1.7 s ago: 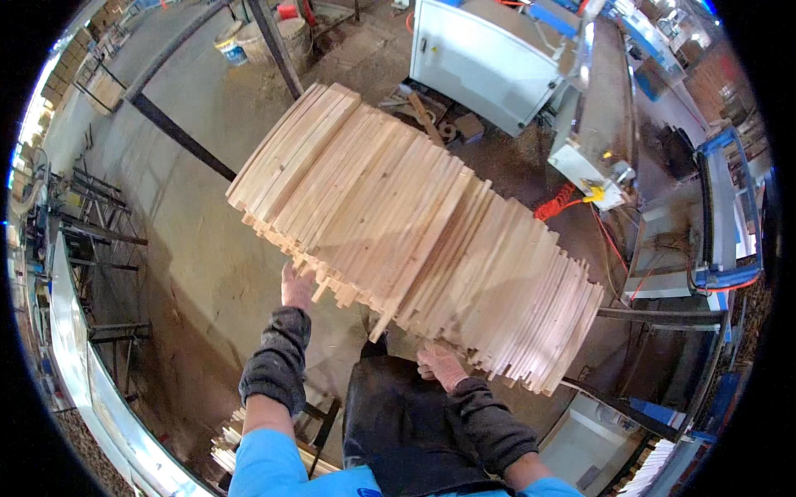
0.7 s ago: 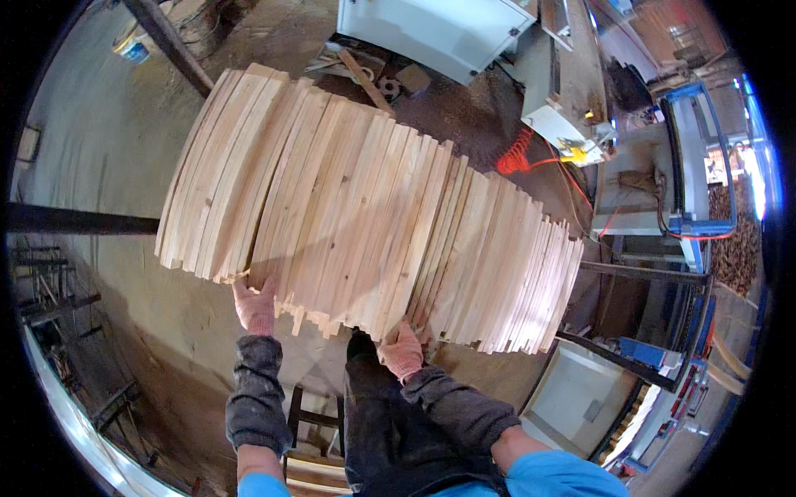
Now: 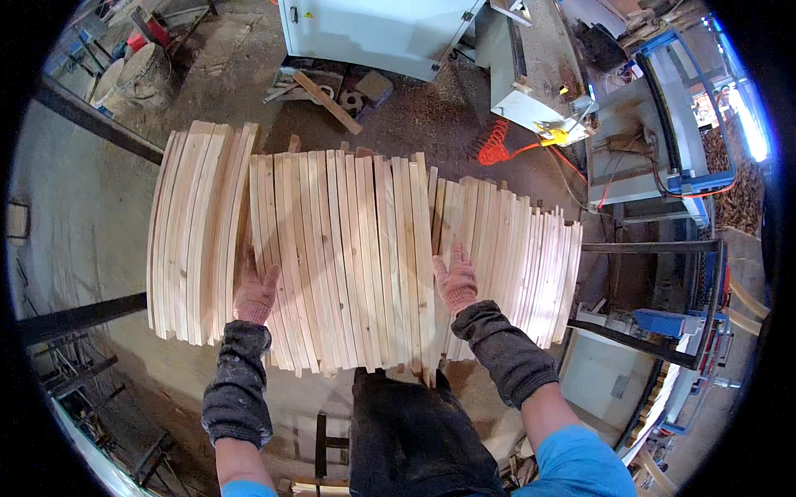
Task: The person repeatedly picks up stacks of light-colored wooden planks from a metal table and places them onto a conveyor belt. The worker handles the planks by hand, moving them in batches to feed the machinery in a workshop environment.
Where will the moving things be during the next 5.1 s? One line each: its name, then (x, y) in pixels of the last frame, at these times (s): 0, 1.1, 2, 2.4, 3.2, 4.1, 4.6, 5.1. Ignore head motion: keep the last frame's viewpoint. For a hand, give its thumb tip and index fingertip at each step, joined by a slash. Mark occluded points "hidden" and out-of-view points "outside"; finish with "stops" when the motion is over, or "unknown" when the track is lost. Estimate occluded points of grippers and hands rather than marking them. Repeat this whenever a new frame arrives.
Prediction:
wide bundle of light wooden planks: (346, 261) (360, 294) (591, 373) (599, 433) (591, 482) (605, 430) (610, 418) (613, 409)
left hand: (279, 273)/(251, 254) (297, 322)/(276, 286) (574, 432)/(594, 388) (617, 448)/(637, 428) (617, 474)/(624, 466) (630, 447)/(640, 434) (619, 456)/(627, 448) (618, 456)/(626, 448)
right hand: (430, 264)/(452, 245) (415, 306)/(417, 289) (605, 450)/(614, 425) (591, 492)/(594, 486) outside (615, 468)/(608, 468) (624, 458)/(627, 460) (619, 462)/(623, 462)

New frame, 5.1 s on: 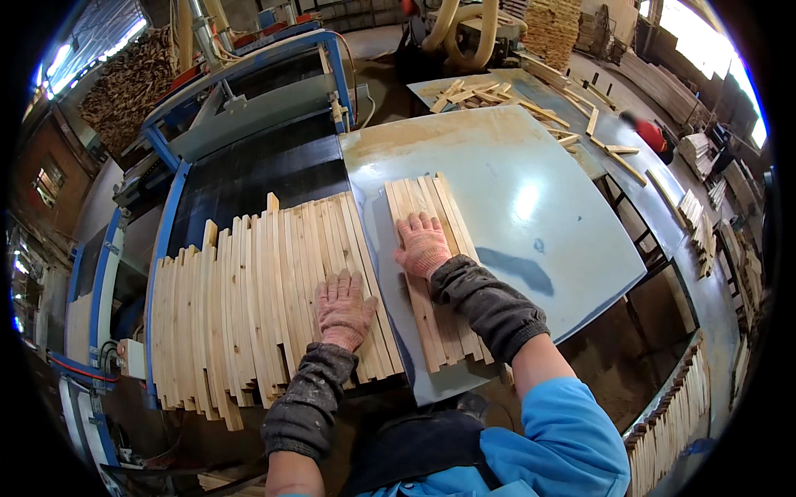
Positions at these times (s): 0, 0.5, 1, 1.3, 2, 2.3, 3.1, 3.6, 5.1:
wide bundle of light wooden planks: (330, 292) (342, 280) (346, 277) (293, 159) (293, 159) (293, 159) (293, 159) hidden hidden
left hand: (372, 299)/(354, 273) (242, 326)/(220, 307) (139, 367)/(120, 357) (139, 364)/(120, 353) (164, 372)/(157, 357) (298, 429)/(307, 422) (348, 439)/(344, 436) (465, 403)/(458, 399) (617, 308)/(610, 310)
right hand: (398, 247)/(401, 219) (381, 262)/(389, 253) (393, 310)/(398, 305) (394, 347)/(416, 339) (425, 362)/(442, 356) (422, 375)/(454, 351) (477, 473)/(478, 473) (536, 457)/(534, 456) (675, 337)/(674, 338)

